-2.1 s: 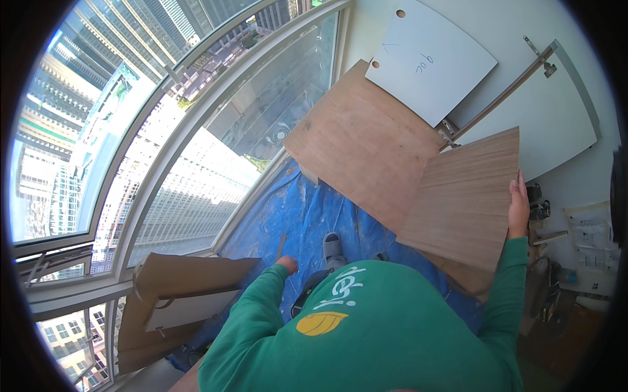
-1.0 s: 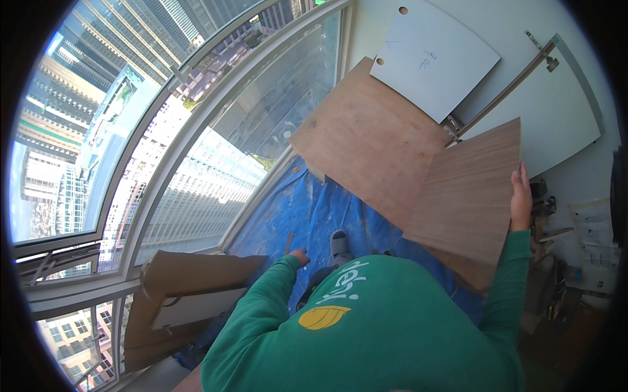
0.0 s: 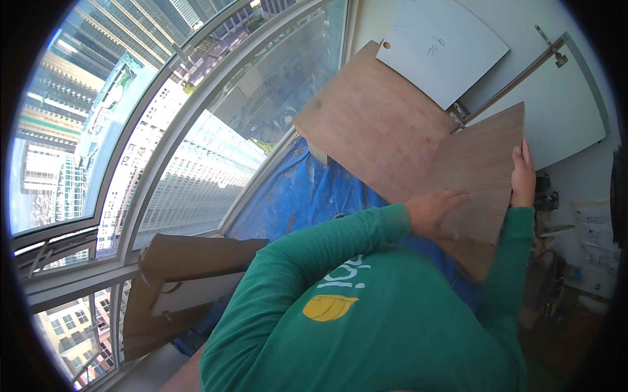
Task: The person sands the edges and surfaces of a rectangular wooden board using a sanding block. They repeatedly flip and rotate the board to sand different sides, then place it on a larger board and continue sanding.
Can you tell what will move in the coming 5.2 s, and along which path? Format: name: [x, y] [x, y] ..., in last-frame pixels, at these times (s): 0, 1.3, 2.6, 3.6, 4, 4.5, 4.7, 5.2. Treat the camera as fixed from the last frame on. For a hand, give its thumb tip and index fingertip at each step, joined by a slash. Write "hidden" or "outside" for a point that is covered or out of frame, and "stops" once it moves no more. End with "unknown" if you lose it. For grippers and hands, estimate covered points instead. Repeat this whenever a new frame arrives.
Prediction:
rectangular wooden board: [471, 176] [468, 158] [485, 160] [478, 158] [481, 159] [477, 160] [478, 160] [454, 151]
left hand: [452, 236]/[468, 195] [461, 211]/[469, 168] [458, 199]/[451, 179] [460, 211]/[455, 185] stops
right hand: [519, 146]/[523, 140] [458, 244]/[463, 204] [474, 197]/[472, 163] [519, 92]/[496, 88] [511, 89]/[500, 91] [512, 87]/[500, 85] [511, 89]/[502, 83] [510, 90]/[506, 86]

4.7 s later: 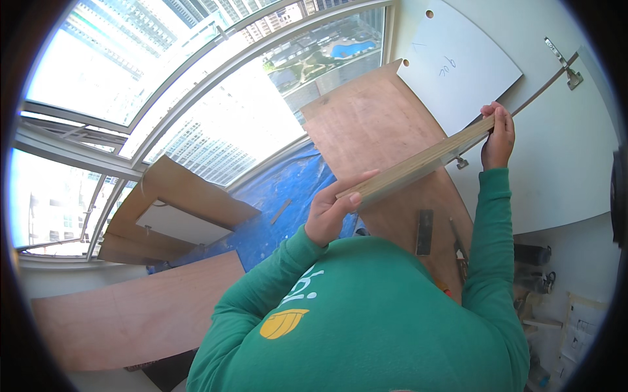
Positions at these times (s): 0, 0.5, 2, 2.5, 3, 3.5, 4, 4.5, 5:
right hand: [500, 108]/[492, 103] [500, 110]/[497, 107] [504, 111]/[503, 113] [502, 106]/[504, 110] [504, 107]/[505, 115] [501, 117]/[498, 112] stops

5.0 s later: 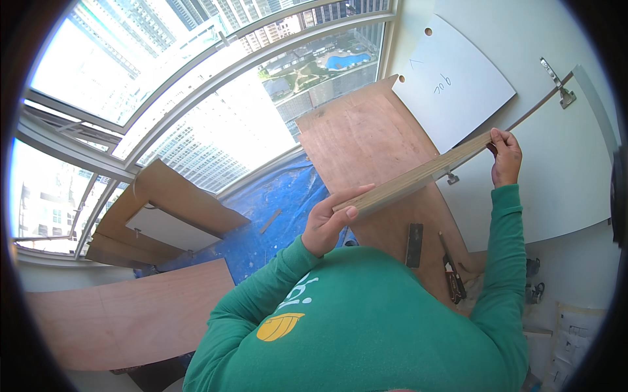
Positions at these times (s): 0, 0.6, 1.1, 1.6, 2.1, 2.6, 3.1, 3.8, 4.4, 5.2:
right hand: [495, 129]/[493, 130] [496, 130]/[489, 136] [489, 129]/[483, 127] [491, 133]/[484, 127] [493, 136]/[479, 132] [489, 141]/[476, 133] [489, 142]/[479, 137] [490, 142]/[477, 135] [481, 141]/[475, 137] [479, 139]/[475, 136]

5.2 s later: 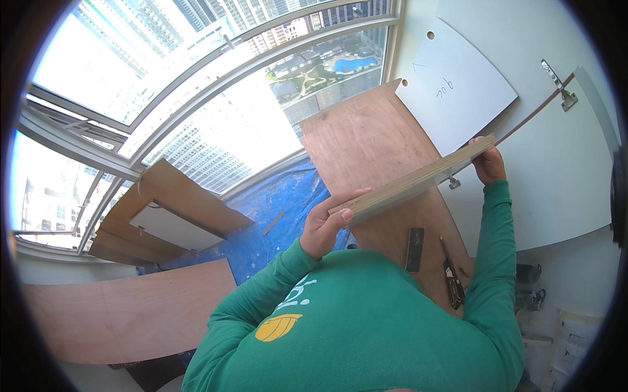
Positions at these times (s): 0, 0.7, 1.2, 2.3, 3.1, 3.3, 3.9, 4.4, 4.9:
right hand: [480, 143]/[476, 140] [498, 142]/[487, 135] [495, 133]/[490, 130] [492, 133]/[478, 140] stops

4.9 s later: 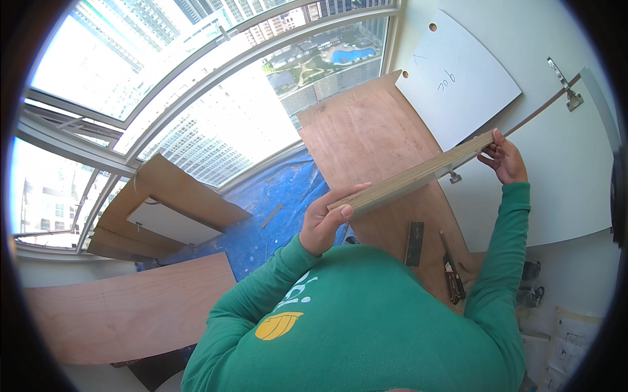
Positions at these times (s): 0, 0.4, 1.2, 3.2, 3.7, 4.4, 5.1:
rectangular wooden board: [413, 174] [412, 175] [411, 174] [413, 185] [397, 184] [399, 180] [410, 180]
left hand: [349, 208]/[362, 187] [348, 208]/[362, 187] [349, 206]/[361, 185] [350, 218]/[362, 194] [320, 214]/[334, 192] [306, 260]/[311, 253] [408, 312]/[440, 269]
right hand: [497, 128]/[485, 135] [497, 128]/[483, 135] [495, 128]/[488, 131] [480, 145]/[481, 134] [384, 203]/[379, 175] [382, 200]/[377, 170] [381, 205]/[374, 174]

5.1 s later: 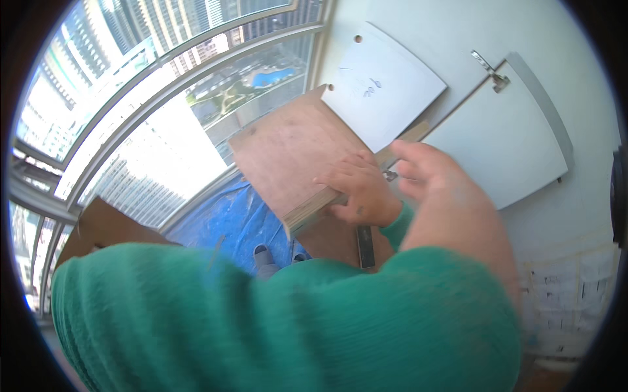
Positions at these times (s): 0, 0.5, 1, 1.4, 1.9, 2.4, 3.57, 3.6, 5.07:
rectangular wooden board: [353, 182] [372, 173] [360, 181] [364, 175] [352, 158] [326, 172] [316, 172] [315, 170] [345, 182]
left hand: [398, 289]/[413, 242] [324, 214]/[320, 174] [329, 210]/[326, 182] [324, 206]/[319, 183] [251, 183]/[241, 169] [275, 180]/[268, 158] [272, 175]/[271, 156] [270, 172]/[270, 153] [322, 174]/[310, 161]
right hand: [329, 212]/[319, 183] [328, 207]/[334, 178] [393, 161]/[402, 141] [407, 145]/[402, 129] [415, 139]/[411, 127] [301, 169]/[325, 150] [274, 158]/[286, 151] [274, 157]/[287, 151] [358, 256]/[374, 250]

